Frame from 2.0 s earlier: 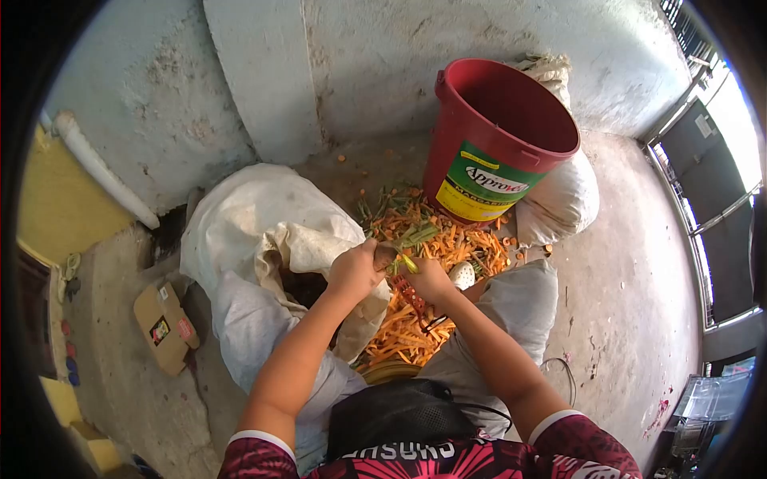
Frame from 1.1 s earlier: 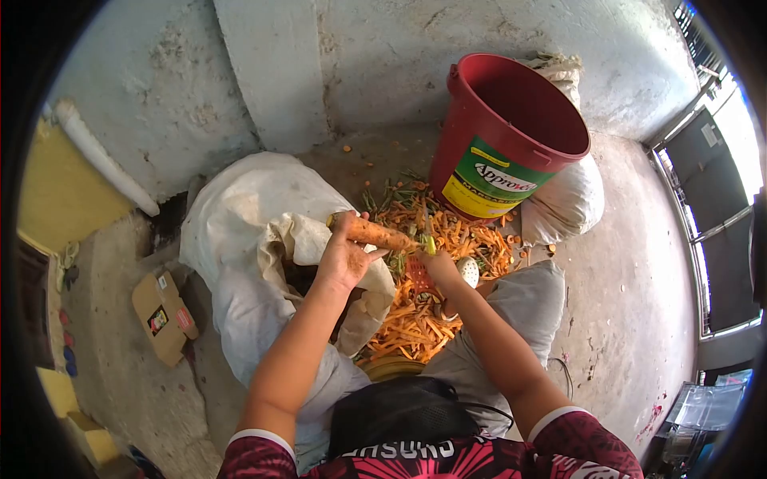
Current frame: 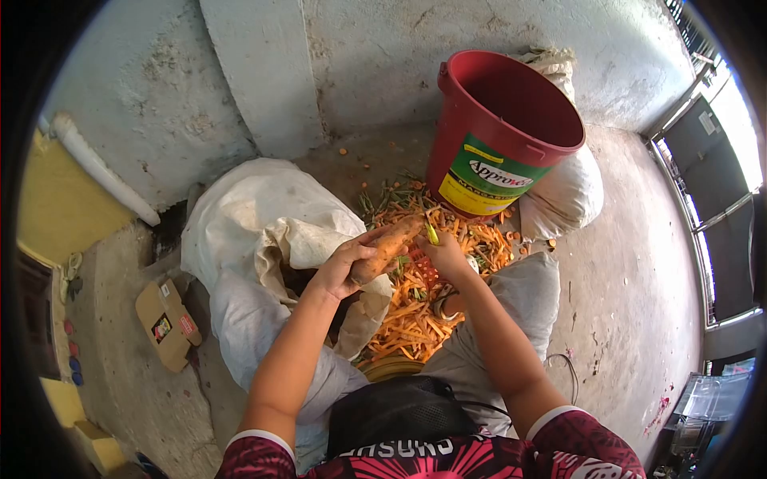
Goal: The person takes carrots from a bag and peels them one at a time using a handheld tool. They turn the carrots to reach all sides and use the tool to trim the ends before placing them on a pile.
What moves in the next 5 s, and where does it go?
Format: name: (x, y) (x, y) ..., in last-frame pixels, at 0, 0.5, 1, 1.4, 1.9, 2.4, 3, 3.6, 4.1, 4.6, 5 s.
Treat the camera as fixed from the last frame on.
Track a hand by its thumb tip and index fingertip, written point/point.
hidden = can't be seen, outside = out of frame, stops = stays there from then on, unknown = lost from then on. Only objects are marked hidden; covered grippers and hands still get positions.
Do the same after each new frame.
long carrot: (386, 249) (383, 250) (382, 246) (382, 249) (371, 241) (380, 272) (385, 271) (380, 265) (386, 278) (398, 272) (382, 274)
yellow-handled knife: (430, 231) (429, 233) (426, 239) (424, 251) (438, 231) (423, 224) (427, 219) (488, 187) (425, 230) (502, 196) (436, 224)
orange peeler-grater: (423, 263) (424, 264) (423, 269) (423, 279) (427, 259) (394, 241) (403, 234) (463, 192) (395, 244) (479, 200) (402, 238)
left hand: (374, 249)/(391, 229) (376, 243)/(388, 231) (374, 245)/(384, 233) (382, 259)/(382, 235) (364, 233)/(375, 231) (374, 242)/(391, 245) (385, 249)/(402, 256) (374, 246)/(389, 258) (385, 251)/(401, 257) (387, 257)/(405, 271) (380, 243)/(397, 252)
right hand: (419, 239)/(421, 249) (419, 241)/(424, 247) (418, 246)/(421, 253) (415, 259)/(422, 267) (425, 243)/(427, 247) (403, 221)/(409, 213) (420, 218)/(432, 210) (477, 179)/(480, 178) (412, 224)/(416, 221) (493, 190)/(496, 193) (418, 218)/(418, 215)

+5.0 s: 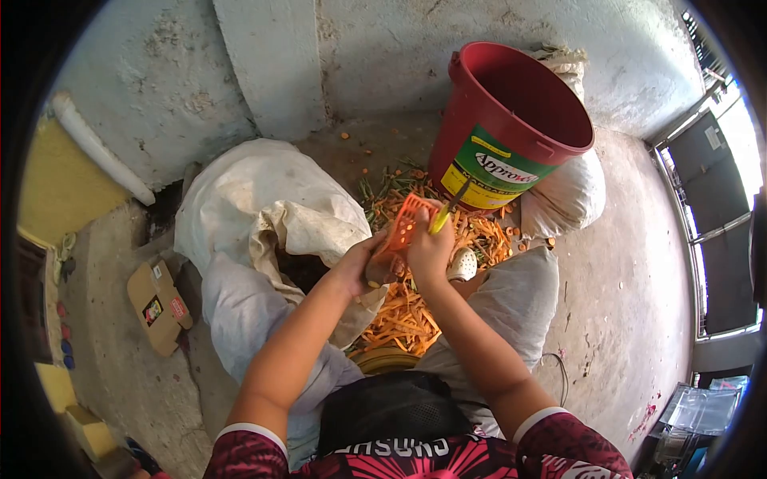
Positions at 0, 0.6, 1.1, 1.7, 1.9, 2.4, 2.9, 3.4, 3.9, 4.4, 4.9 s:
long carrot: (382, 265) (399, 266) (381, 274) (402, 266) (392, 259) (382, 276) (397, 263) (384, 278) (399, 264) (386, 270) (390, 272)
yellow-handled knife: (443, 216) (504, 188) (424, 224) (499, 188) (492, 196) (427, 231) (488, 194) (427, 234) (479, 196) (443, 227) (437, 227)
orange peeler-grater: (406, 229) (479, 192) (395, 239) (474, 192) (463, 197) (397, 240) (462, 197) (397, 244) (452, 203) (407, 236) (404, 235)
left hand: (383, 232)/(400, 243) (391, 244)/(406, 265) (384, 236)/(404, 247) (393, 250)/(410, 270) (387, 241)/(403, 259) (387, 237)/(403, 248) (388, 245)/(403, 267) (388, 241)/(406, 253) (393, 247)/(408, 266) (388, 238)/(406, 250) (394, 242)/(409, 253)
right hand: (425, 208)/(424, 205) (495, 182)/(498, 184) (410, 217)/(414, 211) (493, 183)/(493, 186) (479, 185)/(477, 187) (412, 220)/(420, 212) (480, 188)/(483, 189) (417, 222)/(423, 215) (468, 191)/(472, 191) (418, 215)/(427, 210) (422, 217)/(436, 212)

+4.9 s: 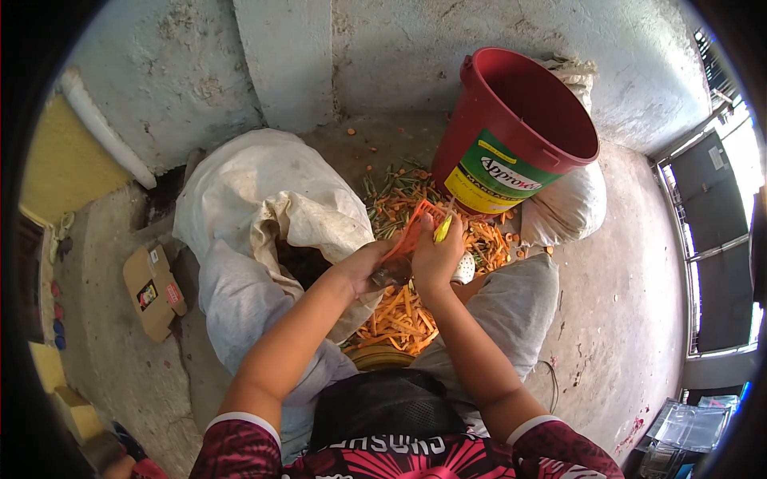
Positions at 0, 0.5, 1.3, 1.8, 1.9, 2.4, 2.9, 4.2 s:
long carrot: (393, 268) (397, 256) (389, 277) (407, 267) (399, 261) (387, 275) (409, 270) (402, 249)
yellow-handled knife: (443, 226) (510, 199) (437, 237) (519, 194) (518, 196) (434, 231) (521, 182) (431, 259)
orange peeler-grater: (410, 232) (477, 198) (406, 243) (493, 195) (490, 194) (403, 239) (493, 186) (426, 292)
left hand: (398, 238)/(413, 251) (397, 242)/(411, 255) (395, 244)/(411, 252) (404, 253)/(416, 274) (398, 249)/(410, 268) (390, 239)/(408, 251) (408, 255)/(423, 273) (404, 272)/(394, 253)
right hand: (429, 215)/(443, 211) (494, 187)/(492, 185) (423, 222)/(431, 216) (512, 186)/(510, 189) (506, 186)/(503, 188) (422, 219)/(426, 213) (513, 175)/(512, 177) (428, 268)/(431, 262)

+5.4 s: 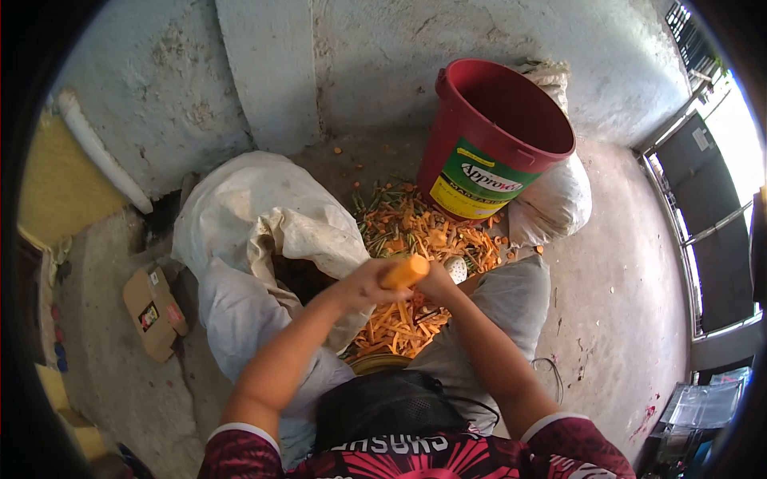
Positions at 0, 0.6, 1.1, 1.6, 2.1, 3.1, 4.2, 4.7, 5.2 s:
long carrot: (405, 273) (382, 250) (389, 255) (379, 244) (383, 251) (391, 258) (531, 104) hidden hidden
yellow-handled knife: hidden (409, 235) (429, 237) (413, 256) (413, 256) (420, 249) (561, 145) (454, 180) (440, 172)
orange peeler-grater: (416, 299) (396, 280) (408, 277) (404, 280) (404, 285) (406, 285) (543, 129) (428, 197) (416, 194)
left hand: (409, 294)/(412, 276) (385, 253)/(383, 235) (382, 277)/(379, 257) (373, 259)/(365, 244) (381, 269)/(380, 254) (377, 270)/(381, 249) (283, 272)/(277, 271) (313, 319)/(306, 308) (278, 315)/(279, 314)
right hand: (411, 273)/(415, 273) (394, 267)/(380, 263) (408, 251)/(401, 239) (401, 263)/(399, 259) (405, 262)/(405, 256) (407, 262)/(410, 262) (559, 125)/(541, 116) (438, 179)/(431, 181) (426, 171)/(420, 176)

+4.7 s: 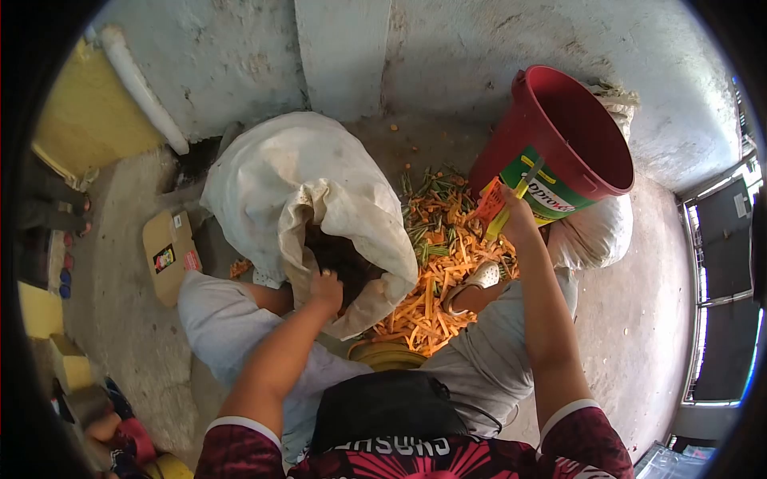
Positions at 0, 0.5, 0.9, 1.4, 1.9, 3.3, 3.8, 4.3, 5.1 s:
thick carrot: hidden hidden hidden hidden hidden hidden hidden (341, 274) (318, 296)
yellow-handled knife: (519, 192) (507, 179) (502, 174) (494, 166) (491, 165) (485, 161) (486, 162) (496, 164) (494, 218)
orange peeler-grater: (489, 202) (478, 196) (474, 195) (466, 188) (463, 187) (457, 182) (457, 182) (468, 184) (479, 248)
left hand: (341, 299)/(335, 285) (306, 289)/(306, 288) (334, 274)/(336, 271) (346, 298)/(339, 289) (352, 309)/(344, 303) (312, 212)/(301, 210) (312, 208)/(304, 210) (345, 248)/(341, 256) (338, 289)/(325, 252)
right hand: (504, 187)/(495, 186) (494, 175)/(486, 178) (485, 173)/(480, 178) (477, 166)/(472, 172) (472, 166)/(469, 172) (467, 163)/(465, 169) (468, 163)/(465, 170) (478, 165)/(474, 169) (479, 227)/(474, 232)

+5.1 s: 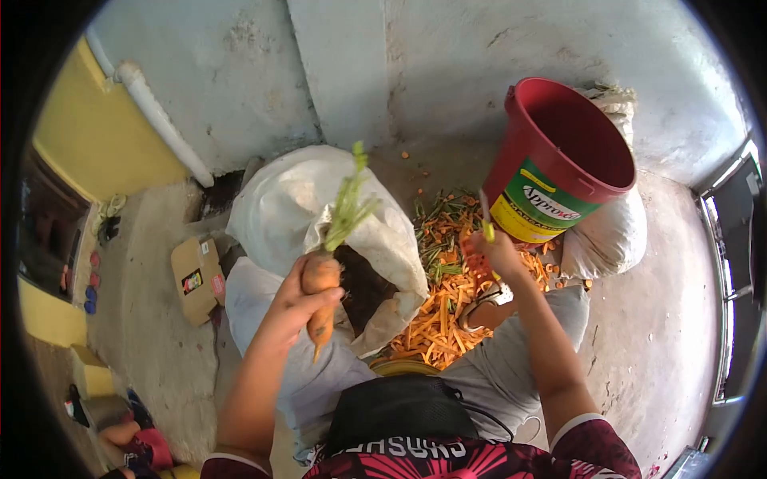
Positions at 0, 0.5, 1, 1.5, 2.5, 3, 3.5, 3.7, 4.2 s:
thick carrot: (320, 297) (427, 277) (438, 267) (431, 265) (417, 271) (440, 274) (433, 284) stops
yellow-handled knife: (488, 229) (452, 289) (457, 285) (460, 288) (482, 273) (508, 259) (512, 253) (510, 254) (483, 255)
orange peeler-grater: (476, 257) (445, 316) (450, 314) (453, 313) (463, 286) (480, 259) (479, 258) (476, 260) (451, 261)
left hand: (336, 289)/(327, 261) (423, 290)/(428, 259) (435, 280)/(438, 251) (445, 280)/(440, 250) (389, 251)/(404, 240) (426, 265)/(449, 270) (435, 272)/(442, 274) (429, 258)/(444, 266) (426, 261)/(444, 266)
right hand: (473, 238)/(470, 244) (445, 295)/(448, 297) (448, 291)/(453, 299) (452, 301)/(457, 305) (468, 272)/(454, 272) (490, 251)/(481, 249) (493, 243)/(485, 251) (492, 244)/(484, 248) (465, 246)/(465, 245)

